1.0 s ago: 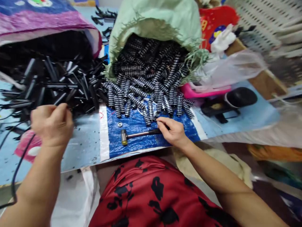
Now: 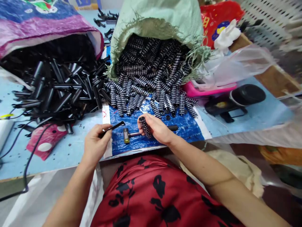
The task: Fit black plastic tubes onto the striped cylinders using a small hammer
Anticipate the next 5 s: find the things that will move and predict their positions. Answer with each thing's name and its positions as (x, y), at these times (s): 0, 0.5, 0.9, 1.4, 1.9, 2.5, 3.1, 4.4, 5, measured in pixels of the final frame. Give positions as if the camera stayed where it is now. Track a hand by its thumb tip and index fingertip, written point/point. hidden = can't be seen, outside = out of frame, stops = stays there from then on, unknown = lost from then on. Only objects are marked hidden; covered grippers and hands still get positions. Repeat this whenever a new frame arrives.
small hammer: (150, 131) (150, 131) (150, 131) (150, 131) (146, 133) (128, 148) (136, 135) (143, 130) (143, 130)
black plastic tube: (111, 129) (118, 132) (122, 137) (126, 134) (112, 136) (115, 137) (70, 187) hidden hidden
striped cylinder: (145, 127) (139, 131) (130, 132) (130, 140) hidden hidden (70, 186) hidden hidden
black plastic tube: hidden hidden hidden hidden hidden hidden hidden (119, 137) (127, 133)
striped cylinder: hidden hidden hidden hidden hidden hidden hidden (149, 125) (135, 129)
left hand: (111, 131)/(109, 128) (127, 131)/(125, 130) (133, 137)/(130, 137) (127, 134)/(128, 131) (116, 138)/(114, 135) (120, 142)/(112, 139) (88, 132)/(85, 132) (124, 134)/(123, 135) (139, 135)/(135, 134)
right hand: (143, 116)/(137, 123) (140, 115)/(131, 123) (132, 156)/(132, 122) (130, 153)/(132, 128) (145, 135)/(144, 129) (132, 149)/(125, 144) (137, 136)/(137, 132) (150, 109)/(141, 116) (135, 152)/(138, 117)

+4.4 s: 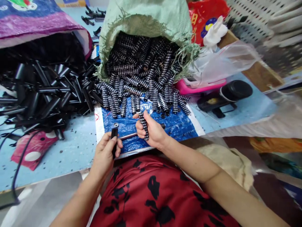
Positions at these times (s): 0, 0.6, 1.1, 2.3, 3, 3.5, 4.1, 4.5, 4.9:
small hammer: (135, 134) (135, 134) (135, 134) (122, 150) (138, 133) stops
black plastic tube: (114, 140) (122, 136) (125, 134) (107, 138) hidden hidden hidden hidden hidden
striped cylinder: (144, 126) (129, 132) (127, 141) hidden hidden hidden hidden hidden hidden
black plastic tube: hidden hidden hidden hidden hidden (79, 96) (108, 130) (120, 130) (117, 134)
striped cylinder: hidden hidden hidden hidden hidden hidden (137, 129) (129, 132) (126, 135)
left hand: (119, 137)/(117, 137) (133, 137)/(130, 137) (125, 132)/(128, 129) (114, 142)/(104, 141) (81, 112)/(81, 114) (87, 103)/(84, 105) (111, 126)/(108, 125) (131, 132)/(127, 129) (116, 130)/(124, 138)
right hand: (144, 110)/(135, 117) (130, 155)/(132, 120) (127, 154)/(129, 128) (123, 154)/(120, 150) (140, 107)/(137, 104) (137, 109)/(131, 107) (136, 113)/(125, 120) (132, 120)/(121, 117) (126, 155)/(129, 122)

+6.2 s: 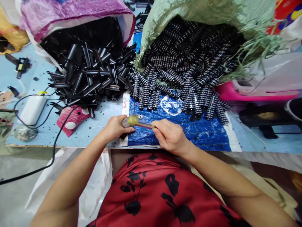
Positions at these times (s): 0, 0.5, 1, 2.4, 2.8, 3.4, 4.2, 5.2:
small hammer: (153, 127) (164, 130) (165, 128) (169, 127) (169, 127) (169, 127) (157, 120) (149, 122)
black plastic tube: (125, 131) (101, 155) hidden hidden hidden hidden hidden hidden
black plastic tube: hidden hidden (92, 115) (130, 115) (138, 125) (137, 127) (122, 124) (123, 125)
striped cylinder: hidden hidden hidden (157, 120) (145, 122) (140, 133) hidden hidden
left hand: (134, 130)/(126, 127) (112, 154)/(106, 150) (95, 118)/(89, 115) (135, 116)/(134, 114) (151, 127)/(146, 126) (140, 125)/(140, 124) (126, 129)/(123, 126) (123, 129)/(120, 127)
right hand: (154, 130)/(149, 126) (162, 132)/(159, 128) (161, 116)/(160, 114) (163, 105)/(151, 112) (145, 143)/(151, 108) (141, 143)/(142, 119) (157, 123)/(152, 120) (142, 122)/(146, 124)

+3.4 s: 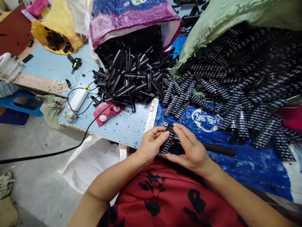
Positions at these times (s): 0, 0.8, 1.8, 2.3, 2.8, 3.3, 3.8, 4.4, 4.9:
small hammer: (201, 146) (189, 132) (177, 131) (191, 139) (191, 138) (191, 137) (210, 138) (219, 138) (219, 138)
pink polka-dot pouch: (107, 113) (107, 113) (107, 113) (106, 111) (94, 125) (92, 120) (91, 109) (95, 109) (95, 109)
black plastic tube: (166, 134) (147, 126) (147, 127) hidden hidden hidden hidden hidden hidden
left hand: (171, 133)/(168, 131) (150, 132)/(147, 127) (147, 131)/(145, 128) (107, 120)/(100, 109) (88, 126)/(89, 116) unknown
right hand: (165, 151)/(176, 128) (189, 135)/(184, 131) (170, 130)/(173, 132) (181, 136)/(185, 135) (181, 135)/(186, 134) (182, 135)/(184, 133) (199, 135)/(203, 134) (193, 117)/(190, 114) (184, 105)/(188, 100)

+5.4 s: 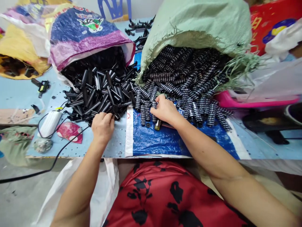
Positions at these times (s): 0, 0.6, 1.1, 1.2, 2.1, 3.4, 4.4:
black plastic tube: hidden (146, 135) (138, 129) (134, 130) (149, 131) (140, 135) (103, 179)
striped cylinder: (154, 112) (162, 132) (153, 142) (157, 137) (156, 136) hidden hidden
left hand: (112, 116)/(112, 116) (142, 135)/(143, 134) (141, 126)/(140, 125) (138, 125)/(138, 124) (153, 133)/(153, 136) (143, 138)/(138, 135) (111, 145)/(106, 144)
right hand: (153, 108)/(156, 102) (154, 135)/(152, 130) (148, 147)/(148, 140) (154, 138)/(151, 137) (155, 151)/(160, 124) (177, 133)/(174, 129) (170, 136)/(172, 132)

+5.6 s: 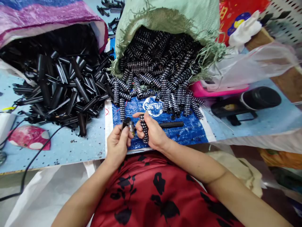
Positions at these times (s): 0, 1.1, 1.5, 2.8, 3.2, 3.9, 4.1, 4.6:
black plastic tube: (126, 125) (127, 129) (114, 133) hidden hidden hidden hidden hidden
striped cylinder: (144, 129) (130, 139) hidden hidden hidden hidden hidden hidden
black plastic tube: (82, 124) (82, 124) (82, 124) hidden (67, 127) (115, 130) (126, 128) (125, 129)
striped cylinder: (122, 109) (122, 109) (122, 109) (120, 111) (130, 115) (137, 128) (133, 124) (129, 136)
left hand: (131, 127)/(130, 131) (131, 130)/(131, 127) (118, 134)/(116, 132) (83, 127)/(79, 129) (73, 129)/(70, 127) (121, 127)/(120, 125) (138, 131)/(133, 127) (124, 126)/(129, 132)
right hand: (144, 112)/(133, 117) (129, 147)/(130, 124) (149, 129)/(147, 127) (121, 115)/(127, 107) (125, 111)/(128, 106) (139, 112)/(130, 119) (137, 114)/(125, 115) (129, 151)/(131, 124)

